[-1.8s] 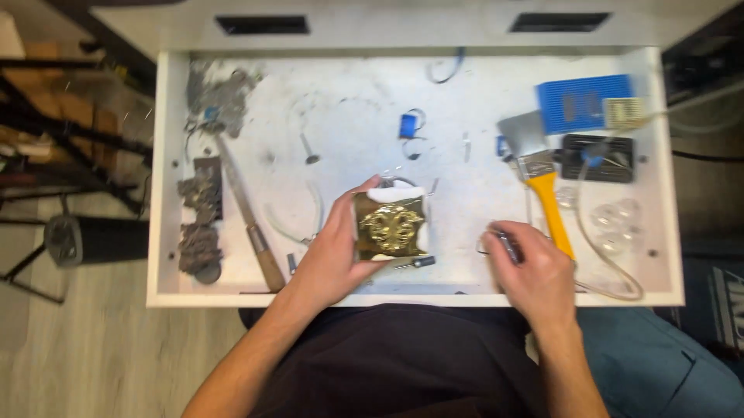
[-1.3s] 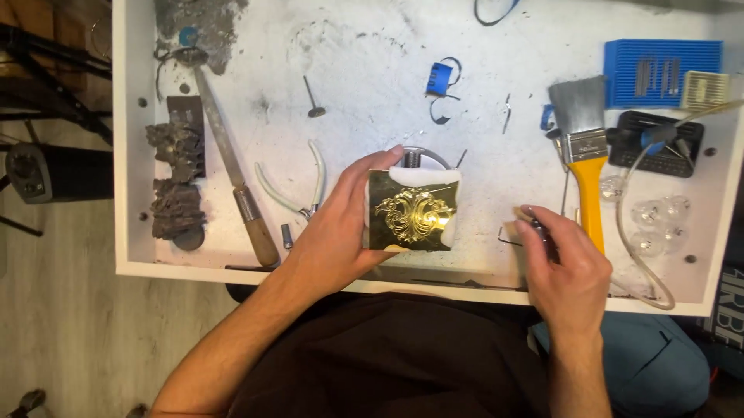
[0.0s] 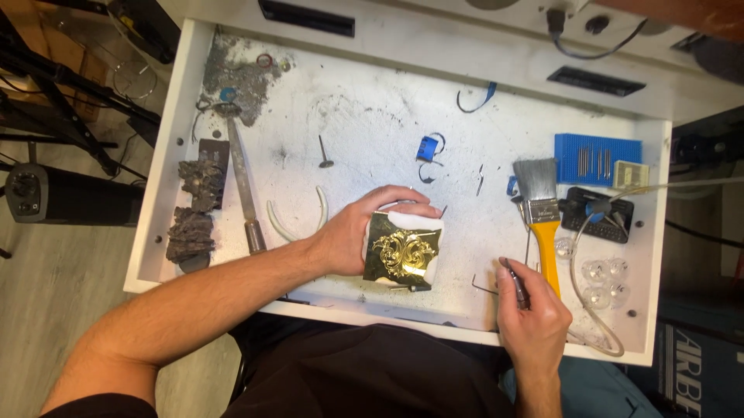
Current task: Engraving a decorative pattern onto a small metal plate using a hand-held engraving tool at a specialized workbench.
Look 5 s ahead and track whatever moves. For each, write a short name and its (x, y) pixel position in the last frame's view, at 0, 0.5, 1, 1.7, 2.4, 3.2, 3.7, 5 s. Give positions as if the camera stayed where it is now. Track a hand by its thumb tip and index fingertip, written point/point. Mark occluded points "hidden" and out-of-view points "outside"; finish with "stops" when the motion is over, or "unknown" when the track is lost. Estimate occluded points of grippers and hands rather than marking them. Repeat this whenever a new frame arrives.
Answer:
metal pneumatic engraving handpiece: (517, 287) (501, 266) (511, 273) (517, 283) (513, 282) (511, 283) (508, 284) (480, 258)
left hand: (416, 264)/(433, 214) (413, 276)/(434, 217) (409, 279)/(422, 207) (408, 284)/(426, 216) (411, 276)/(421, 208) (415, 266)/(429, 215) (415, 263)/(429, 214) (423, 262)/(423, 205)
right hand: (502, 273)/(508, 263) (489, 257)/(492, 249) (498, 260)/(501, 252) (502, 274)/(508, 262) (498, 271)/(502, 262) (497, 266)/(500, 261) (492, 270)/(498, 261) (463, 238)/(473, 238)

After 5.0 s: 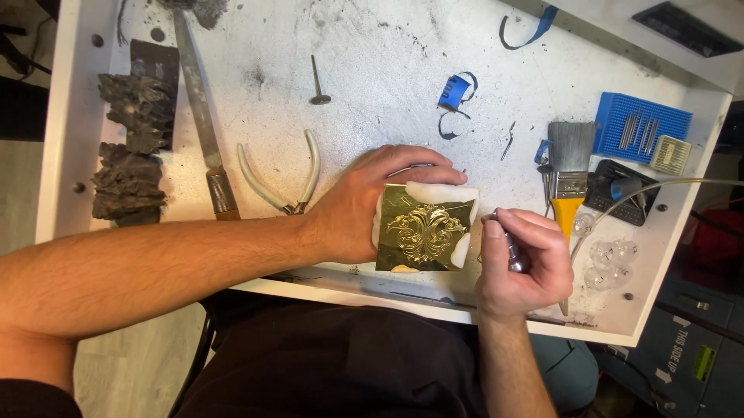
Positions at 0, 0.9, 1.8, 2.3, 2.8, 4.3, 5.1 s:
metal pneumatic engraving handpiece: (513, 247) (513, 241) (510, 242) (511, 242) (512, 242) (498, 273) (585, 245)
left hand: (445, 248)/(458, 178) (432, 247)/(460, 185) (436, 244)/(458, 178) (436, 246)/(452, 178) (434, 247)/(448, 179) (435, 249)/(468, 192) (428, 247)/(465, 190)
right hand: (494, 220)/(506, 221) (495, 213)/(509, 210) (491, 211)/(502, 209) (491, 212)/(501, 212) (492, 213)/(502, 211) (456, 249)/(470, 235) (558, 223)/(569, 201)

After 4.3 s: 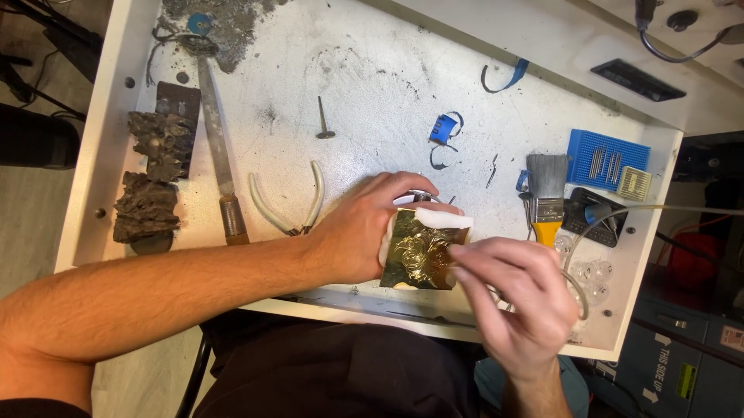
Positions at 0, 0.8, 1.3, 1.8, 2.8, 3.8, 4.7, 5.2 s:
metal pneumatic engraving handpiece: (488, 287) (561, 262) (503, 270) (468, 261) (469, 262) (464, 254) stops
left hand: (431, 267)/(459, 216) (424, 265)/(457, 214) (423, 281)/(456, 215) (426, 267)/(458, 213) (428, 269)/(457, 214) (408, 258)/(460, 215) (430, 256)/(458, 216) (412, 249)/(456, 215)
right hand: (450, 267)/(463, 253) (537, 242)/(546, 224) (474, 258)/(482, 241) (428, 254)/(425, 236) (428, 256)/(423, 239) (427, 257)/(422, 244) (430, 252)/(422, 244) (427, 250)/(421, 241)

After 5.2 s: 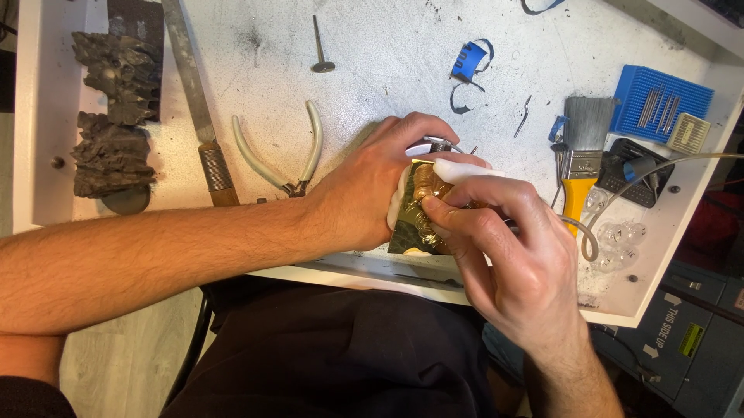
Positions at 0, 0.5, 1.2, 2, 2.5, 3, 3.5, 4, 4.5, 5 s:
metal pneumatic engraving handpiece: (494, 216) (494, 216) (486, 234) (483, 233) (493, 221) (502, 220) (500, 220) (499, 220) stops
left hand: (425, 209)/(480, 170) (408, 210)/(468, 176) (445, 226)/(482, 172) (445, 218)/(482, 171) (427, 207)/(479, 174) (433, 217)/(482, 171) (414, 207)/(476, 174) (438, 203)/(479, 175) (424, 204)/(477, 177) (431, 210)/(464, 184)

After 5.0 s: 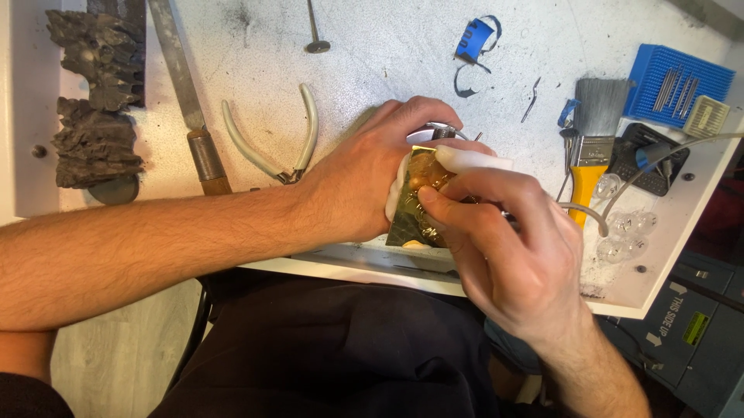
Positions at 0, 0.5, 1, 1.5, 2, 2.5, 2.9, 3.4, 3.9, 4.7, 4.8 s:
metal pneumatic engraving handpiece: (502, 214) (591, 203) (530, 203) (510, 211) (507, 213) (509, 210) (511, 210) (510, 208) stops
left hand: (433, 199)/(469, 171) (440, 221)/(459, 151) (447, 220)/(486, 157) (446, 205)/(485, 158) (448, 208)/(488, 157) (440, 197)/(486, 159) (421, 191)/(483, 161) (422, 198)/(465, 171) (413, 196)/(451, 174) stops
right hand: (446, 198)/(433, 193) (566, 187)/(584, 168) (490, 197)/(505, 171) (445, 210)/(446, 190) (444, 211)/(446, 191) (443, 213)/(452, 195) (441, 208)/(460, 214) (440, 201)/(463, 220) (439, 200)/(461, 216) stops

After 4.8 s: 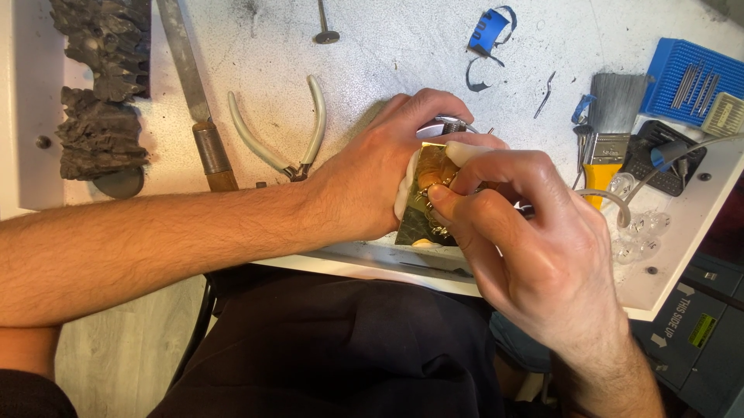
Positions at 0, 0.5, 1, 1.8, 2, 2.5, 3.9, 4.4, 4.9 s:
metal pneumatic engraving handpiece: (517, 209) (553, 248) (499, 233) (619, 201) (599, 198) (601, 200) (498, 236) (500, 238) (520, 220)
left hand: (418, 196)/(457, 175) (460, 216)/(496, 155) (453, 209)/(496, 150) (457, 235)/(490, 156) (456, 225)/(495, 152) (458, 224)/(495, 150) (451, 207)/(493, 153) (461, 209)/(493, 155) (462, 214)/(495, 156)
right hand: (443, 196)/(469, 220) (503, 214)/(528, 200) (454, 212)/(452, 189) (585, 182)/(611, 161) (556, 183)/(577, 163) (560, 183)/(581, 166) (450, 210)/(452, 195) (454, 207)/(449, 193) (455, 209)/(465, 207)

